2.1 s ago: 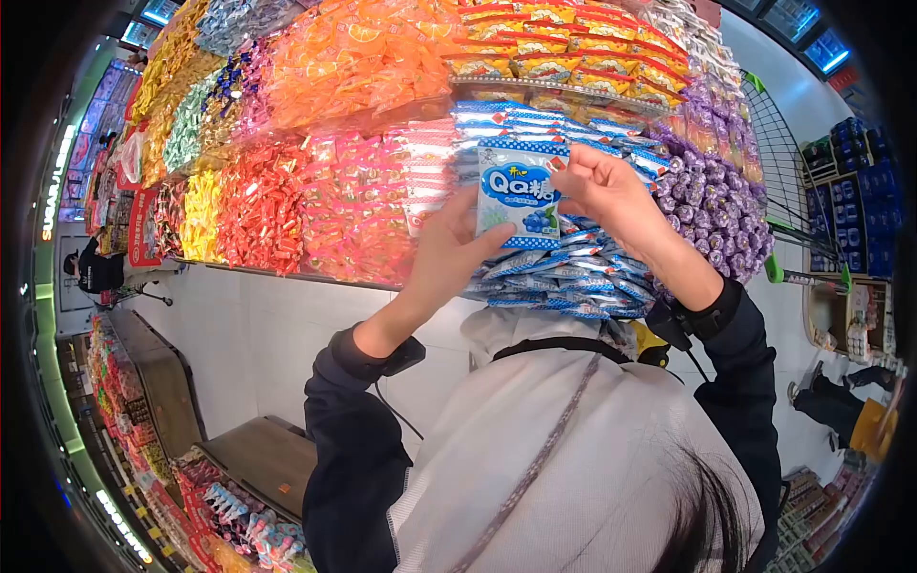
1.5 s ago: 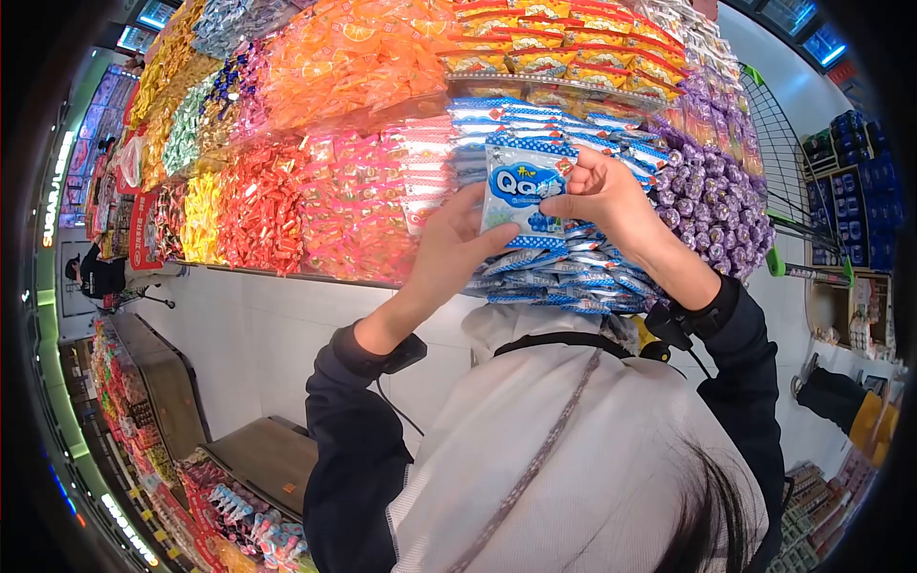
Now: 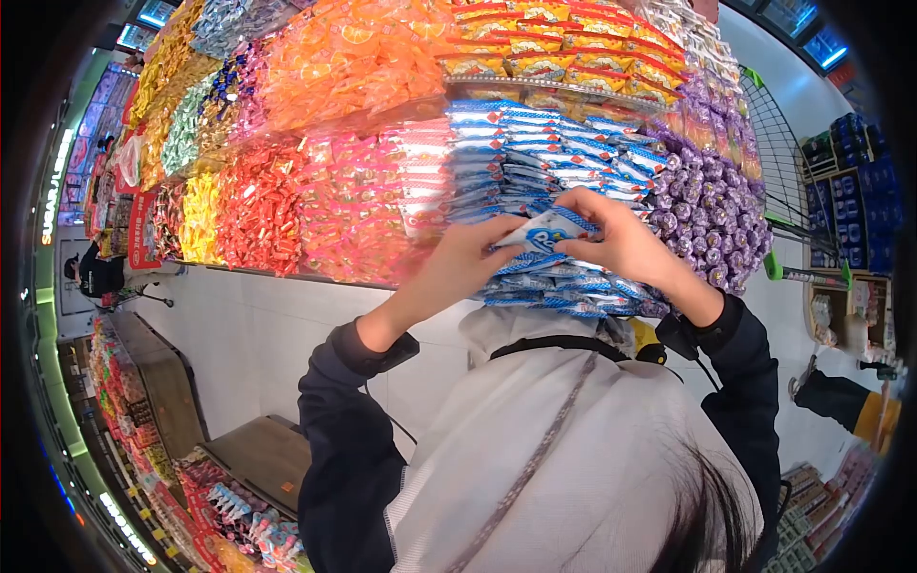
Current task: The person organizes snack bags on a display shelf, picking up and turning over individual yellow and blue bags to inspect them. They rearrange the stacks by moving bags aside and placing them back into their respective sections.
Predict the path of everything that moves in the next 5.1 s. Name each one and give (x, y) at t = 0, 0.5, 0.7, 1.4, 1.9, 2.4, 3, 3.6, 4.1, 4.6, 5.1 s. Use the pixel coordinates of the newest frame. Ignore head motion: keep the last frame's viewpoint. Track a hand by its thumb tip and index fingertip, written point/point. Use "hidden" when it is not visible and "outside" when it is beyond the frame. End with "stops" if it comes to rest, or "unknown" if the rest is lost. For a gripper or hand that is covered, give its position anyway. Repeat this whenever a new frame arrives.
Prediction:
blue QQ candy bag: (542, 238) (650, 143) (645, 139) (613, 131) hidden hidden hidden hidden hidden hidden hidden
left hand: (518, 255)/(527, 222) (574, 166)/(587, 147) (586, 158)/(595, 138) (577, 173)/(578, 160) (575, 171)/(575, 158) (569, 164)/(570, 149) (584, 146)/(590, 133) (577, 141)/(580, 136) (578, 147)/(581, 143) (576, 149)/(577, 142) (606, 143)/(615, 142)
right hand: (561, 241)/(559, 216) (664, 148)/(669, 123) (655, 142)/(657, 117) (628, 149)/(624, 131) (600, 156)/(598, 154) (593, 150)/(587, 149) (624, 145)/(614, 143) (626, 144)/(623, 140) (624, 140)/(622, 131) (643, 123)/(640, 115) (667, 140)/(668, 136)

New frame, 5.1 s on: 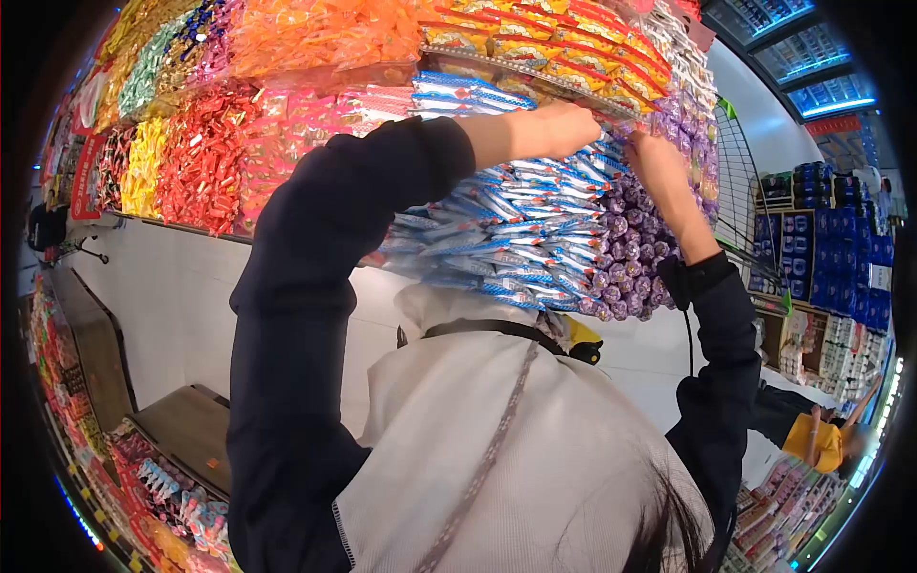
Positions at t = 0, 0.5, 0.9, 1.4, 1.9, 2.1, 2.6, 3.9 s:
left hand: (572, 139)/(580, 140) (566, 143)/(581, 140) (566, 146)/(582, 141) (416, 108)/(427, 97) (393, 160)/(398, 150) (361, 148)/(360, 141) (375, 209)/(382, 192) (347, 228)/(350, 217)
right hand: (633, 148)/(635, 144) (590, 131)/(586, 127) (590, 133)/(587, 132) (609, 147)/(605, 137) (607, 135)/(609, 131) (619, 143)/(621, 138) (591, 208)/(587, 198) (365, 190)/(368, 181)

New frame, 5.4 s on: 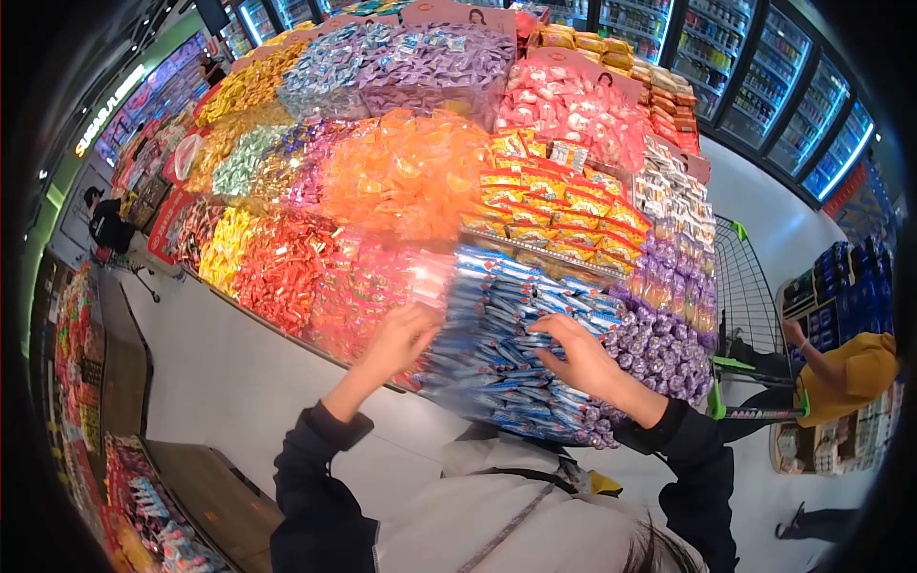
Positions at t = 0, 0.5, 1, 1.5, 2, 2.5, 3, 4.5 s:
yellow snack bag with red edges: (512, 145) (512, 145) (512, 145) (527, 143) (564, 105) (566, 253) (557, 283) (534, 281)
left hand: (435, 332)/(439, 323) (495, 137)/(490, 131) (504, 143)/(505, 132) (525, 146)/(527, 137) (553, 92)/(543, 89) (555, 238)/(548, 234) (535, 261)/(540, 269) (510, 259)/(519, 270)
right hand: (542, 354)/(537, 330) (586, 281)/(581, 265) (598, 233)/(592, 223) (589, 232)/(581, 221) (602, 211)/(596, 196) (571, 267)/(563, 241) (565, 300)/(554, 275) unknown

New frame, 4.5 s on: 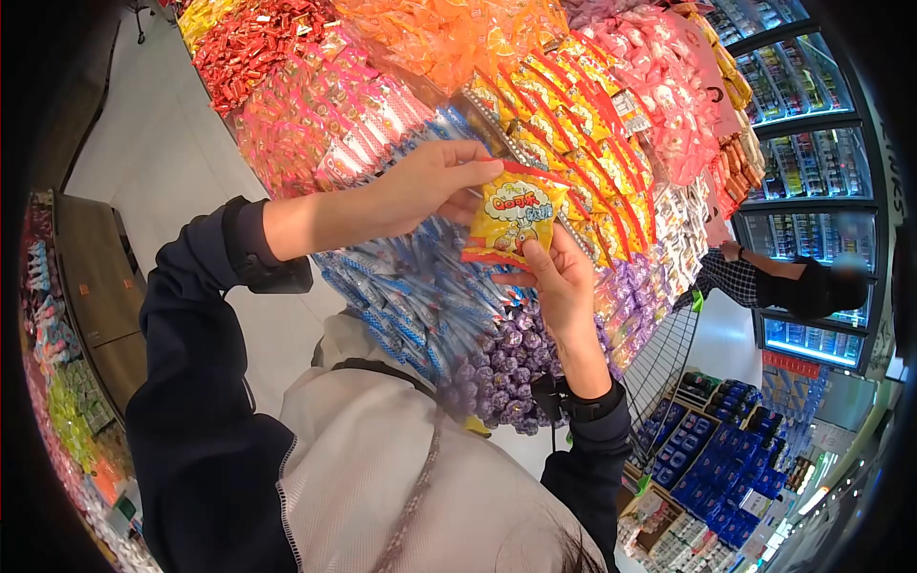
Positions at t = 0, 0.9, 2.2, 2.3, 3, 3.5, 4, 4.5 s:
yellow snack bag with red edges: (516, 216) (509, 210) (648, 71) (635, 70) (591, 72) (573, 72) stops
left hand: (501, 162)/(501, 181) (491, 198)/(494, 184) (564, 83)/(554, 60) (556, 82)/(549, 64) (553, 84)/(573, 91) (548, 83)/(564, 88) (549, 85)/(563, 83) (545, 83)/(558, 80)

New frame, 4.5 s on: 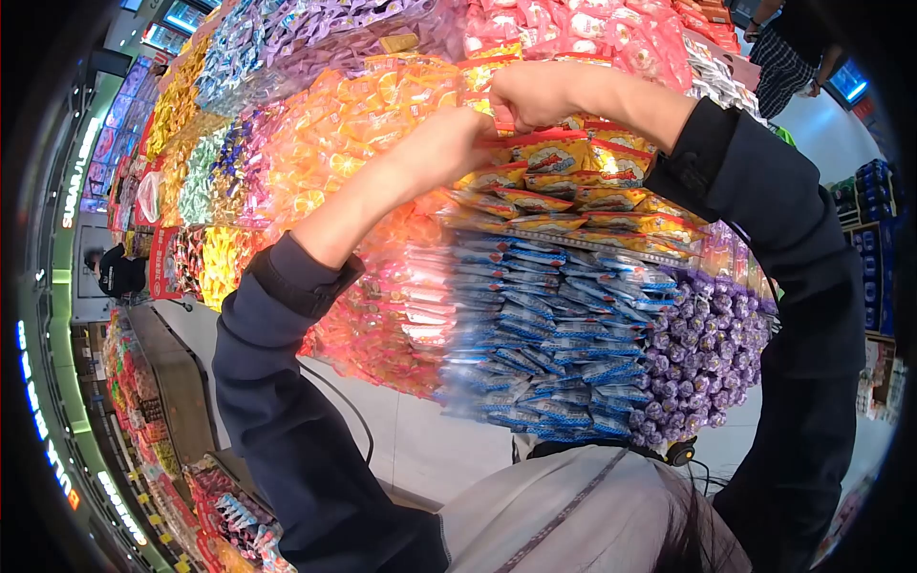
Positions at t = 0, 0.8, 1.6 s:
yellow snack bag with red edges: (494, 115) (509, 77) (509, 77)
yellow snack bag with white label: (581, 78) (579, 76) (590, 62)
right hand: (524, 125)/(518, 123) (575, 55)/(568, 47) (600, 48)/(596, 39)

